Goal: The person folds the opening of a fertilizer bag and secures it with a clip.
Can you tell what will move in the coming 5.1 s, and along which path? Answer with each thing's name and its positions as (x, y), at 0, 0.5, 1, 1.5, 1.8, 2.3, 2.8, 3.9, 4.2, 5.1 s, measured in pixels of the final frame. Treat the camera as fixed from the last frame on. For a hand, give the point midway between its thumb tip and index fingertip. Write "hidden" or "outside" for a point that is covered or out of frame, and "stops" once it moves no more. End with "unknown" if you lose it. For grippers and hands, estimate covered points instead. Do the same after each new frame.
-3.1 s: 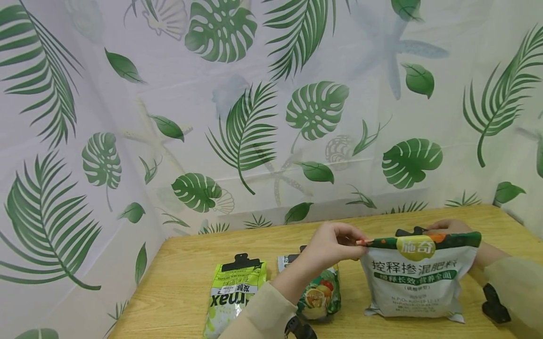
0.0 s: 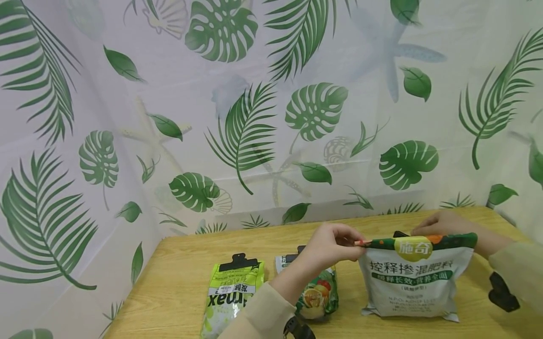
black bag clip: (409, 235) (411, 236) (416, 233) (420, 231) (419, 229) (420, 226) (420, 223) (426, 216) (427, 215) (424, 221)
right hand: (410, 229) (409, 227) (413, 223) (414, 218) (412, 216) (412, 213) (409, 208) (408, 199) (408, 201) (406, 208)

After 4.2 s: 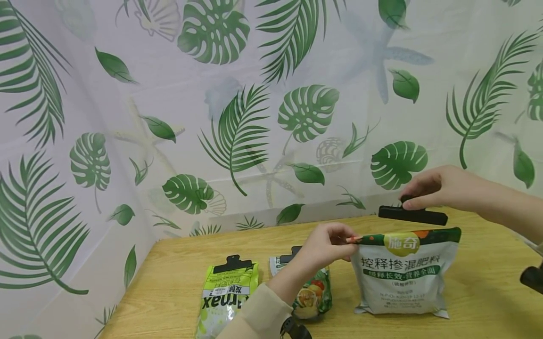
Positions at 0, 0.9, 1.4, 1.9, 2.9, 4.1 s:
black bag clip: (412, 213) (409, 219) (406, 220) (407, 226) (404, 226) (400, 234)
right hand: (397, 200) (396, 207) (395, 211) (397, 221) (394, 221) (388, 225)

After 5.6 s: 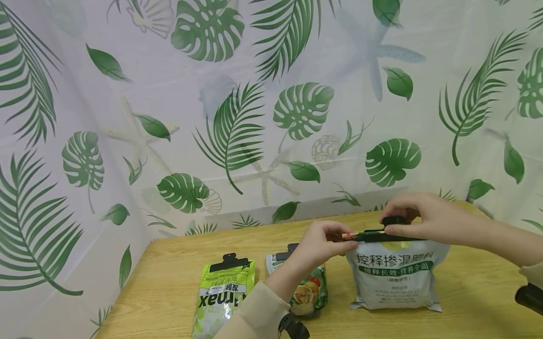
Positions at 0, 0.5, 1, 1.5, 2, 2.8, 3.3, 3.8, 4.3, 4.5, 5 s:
right hand: (381, 222) (386, 222) (395, 224) (403, 223) (410, 225) (418, 230) (421, 233) stops

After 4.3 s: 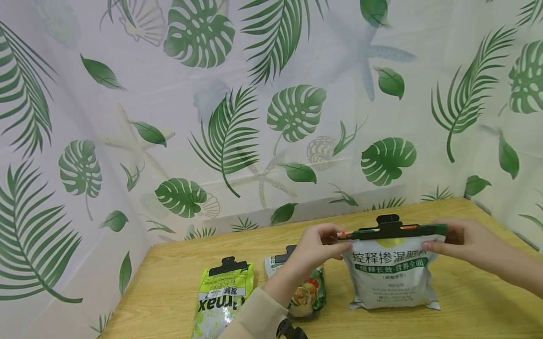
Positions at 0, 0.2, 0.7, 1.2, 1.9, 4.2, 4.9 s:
black bag clip: (389, 228) (389, 228) (389, 227) (388, 225) (385, 221) (378, 219) (375, 227)
left hand: (353, 234) (352, 236) (351, 242) (353, 246) (355, 243) (356, 243) (355, 251)

